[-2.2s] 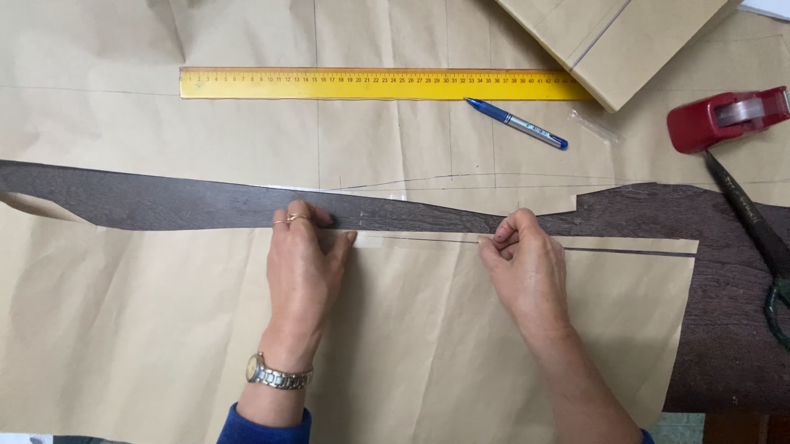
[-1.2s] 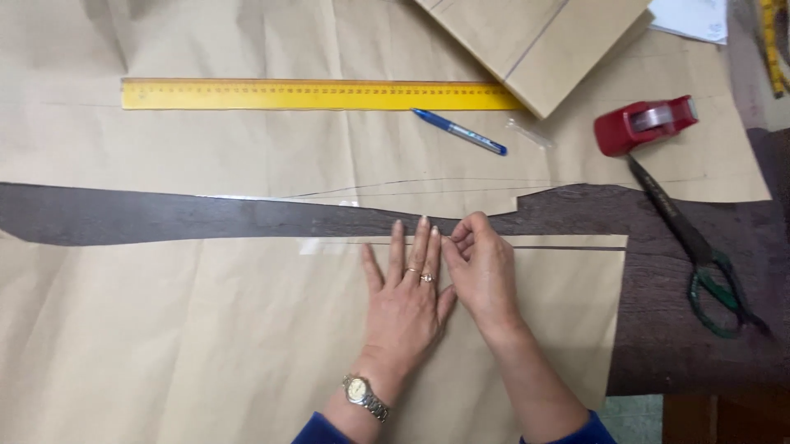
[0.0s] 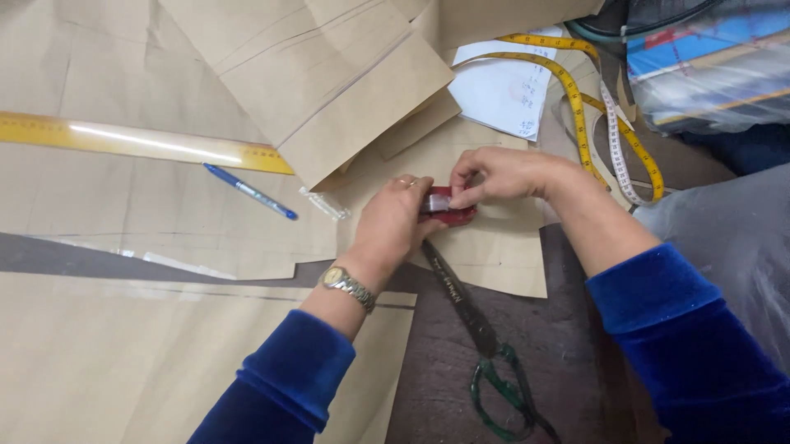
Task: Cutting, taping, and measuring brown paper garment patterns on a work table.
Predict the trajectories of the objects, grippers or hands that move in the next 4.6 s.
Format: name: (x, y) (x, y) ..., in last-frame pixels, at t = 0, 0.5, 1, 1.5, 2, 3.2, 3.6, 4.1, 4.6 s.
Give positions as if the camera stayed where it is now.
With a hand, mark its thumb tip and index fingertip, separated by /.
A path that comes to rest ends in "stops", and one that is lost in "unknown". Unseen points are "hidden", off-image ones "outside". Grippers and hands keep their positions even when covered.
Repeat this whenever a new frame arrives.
strip of clear tape: hidden (526, 195) (531, 182) (536, 177) (319, 305) (286, 293) (298, 293) (303, 293) (305, 292)
left hand: (439, 237)/(430, 183) (464, 219)/(439, 187) (482, 177)/(480, 182) (452, 200)/(465, 203) (243, 325)/(232, 329) (209, 290)/(202, 263) (225, 292)/(219, 273) (228, 293)/(224, 273) (232, 292)/(226, 274)
right hand: (451, 206)/(460, 202) (574, 192)/(579, 200) (567, 184)/(566, 183) (587, 187)/(584, 175) (378, 303)/(378, 295) (344, 298)/(350, 286) (355, 300)/(369, 273) (357, 298)/(372, 280) (359, 300)/(373, 285)

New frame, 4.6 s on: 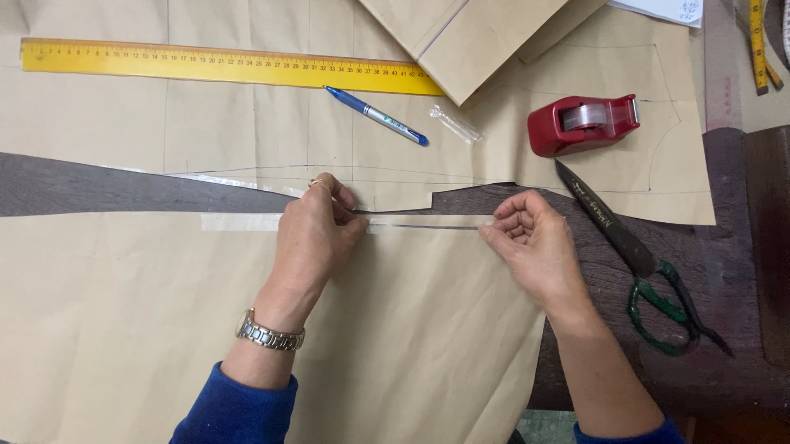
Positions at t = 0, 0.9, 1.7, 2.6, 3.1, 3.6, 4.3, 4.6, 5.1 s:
strip of clear tape: (425, 226) (424, 226) (421, 225) (418, 227) (405, 230) stops
left hand: (358, 227)/(351, 208) (358, 226)/(352, 212) (438, 267)/(405, 219) (473, 306)/(471, 220) (478, 309)/(490, 219) (456, 312)/(421, 226) (382, 320)/(329, 247) (371, 314)/(319, 248) (361, 306)/(324, 245)
right hand: (483, 231)/(497, 214) (483, 231)/(496, 217) (480, 228)/(496, 222) (481, 232)/(491, 223) (481, 252)/(480, 216) (454, 283)/(460, 234) (463, 281)/(481, 230) (513, 246)/(529, 207) (623, 110)/(604, 106)

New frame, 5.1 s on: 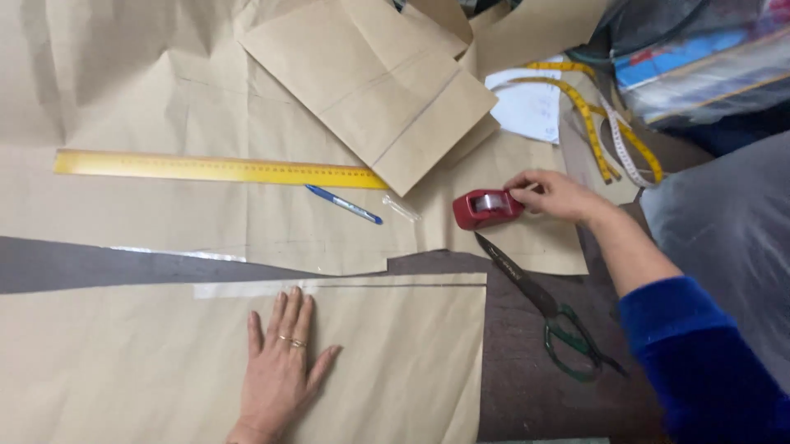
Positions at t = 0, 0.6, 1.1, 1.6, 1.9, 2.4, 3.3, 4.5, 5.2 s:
strip of clear tape: hidden hidden (536, 197) (527, 185) (547, 173) (470, 310) (463, 283) (454, 285) (453, 287)
left hand: (337, 349)/(307, 297) (475, 234)/(469, 181) (488, 226)/(478, 190) (516, 180)/(510, 182) (527, 177)/(521, 179) (450, 315)/(446, 317) (438, 285)/(436, 283) (423, 288)/(422, 273) (422, 289)/(423, 277)
right hand: (514, 194)/(505, 191) (502, 201)/(501, 200) (553, 198)/(557, 199) (526, 193)/(525, 184) (562, 177)/(562, 165) (486, 308)/(489, 308) (483, 285)/(483, 279) (479, 285)/(487, 269) (476, 289)/(485, 274)

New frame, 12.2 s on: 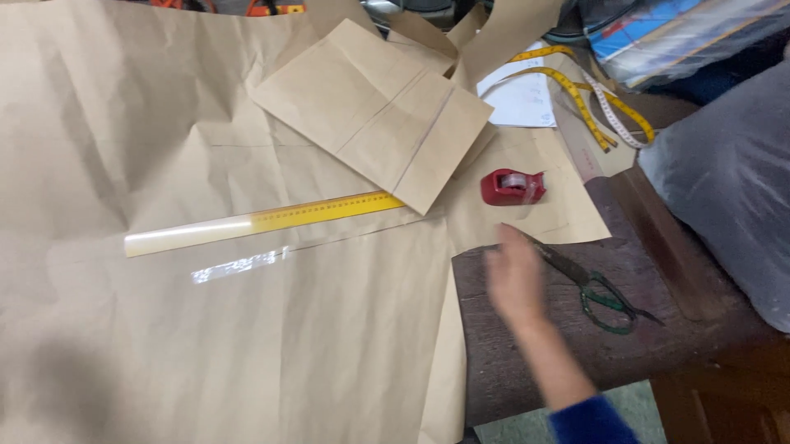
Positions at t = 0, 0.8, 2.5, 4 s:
long brown paper pattern piece: (228, 339) (214, 359) (54, 235) (213, 358)
left hand: (67, 333)/(43, 301) (298, 324)/(276, 285) outside (337, 351)/(325, 307)
right hand: (493, 252)/(497, 228) (463, 311)/(473, 298) (472, 270)/(431, 279) (361, 324)/(366, 281)

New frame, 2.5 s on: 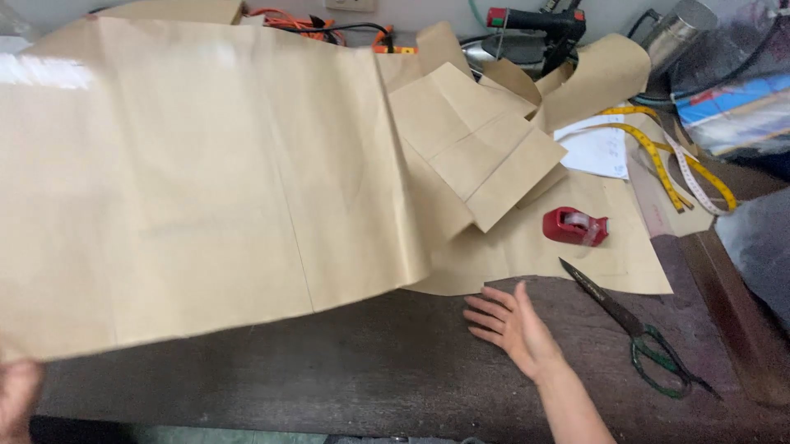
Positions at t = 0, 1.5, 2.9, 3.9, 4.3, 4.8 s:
long brown paper pattern piece: (191, 191) (282, 312) (396, 303) stops
yellow ruler: (351, 211) (351, 211) (351, 211) (332, 208) (390, 291) outside
left hand: outside/(14, 300) (384, 334)/(382, 291) (484, 333)/(472, 284) (343, 228)/(350, 206) (416, 344)/(449, 327) (523, 334)/(553, 330)
right hand: (522, 282)/(481, 287) (410, 314)/(421, 277) (615, 334)/(615, 316) (615, 355)/(601, 343) (470, 355)/(472, 357) (535, 412)/(541, 419)

